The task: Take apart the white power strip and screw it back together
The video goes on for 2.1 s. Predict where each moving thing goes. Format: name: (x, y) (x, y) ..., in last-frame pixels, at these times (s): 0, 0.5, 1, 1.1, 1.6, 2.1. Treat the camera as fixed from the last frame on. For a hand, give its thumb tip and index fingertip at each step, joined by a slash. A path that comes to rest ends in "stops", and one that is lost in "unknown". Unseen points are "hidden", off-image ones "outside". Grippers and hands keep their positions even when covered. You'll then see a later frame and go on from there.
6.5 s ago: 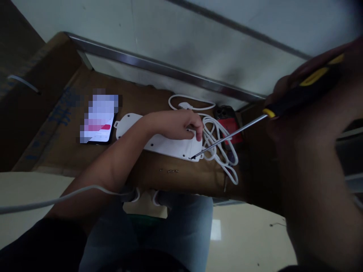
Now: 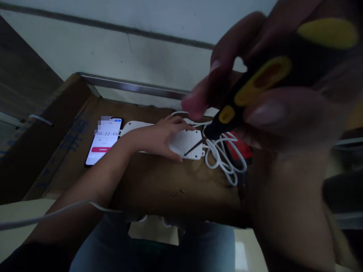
black and yellow screwdriver: (241, 102) hidden hidden hidden (255, 91) hidden

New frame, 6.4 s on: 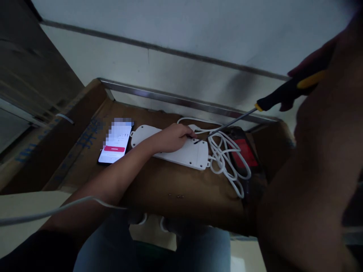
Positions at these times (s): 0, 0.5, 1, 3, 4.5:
left hand: (183, 136)/(196, 138) (185, 137)/(196, 138) (191, 140)/(196, 140) (194, 142)/(196, 139) (205, 138)/(200, 137)

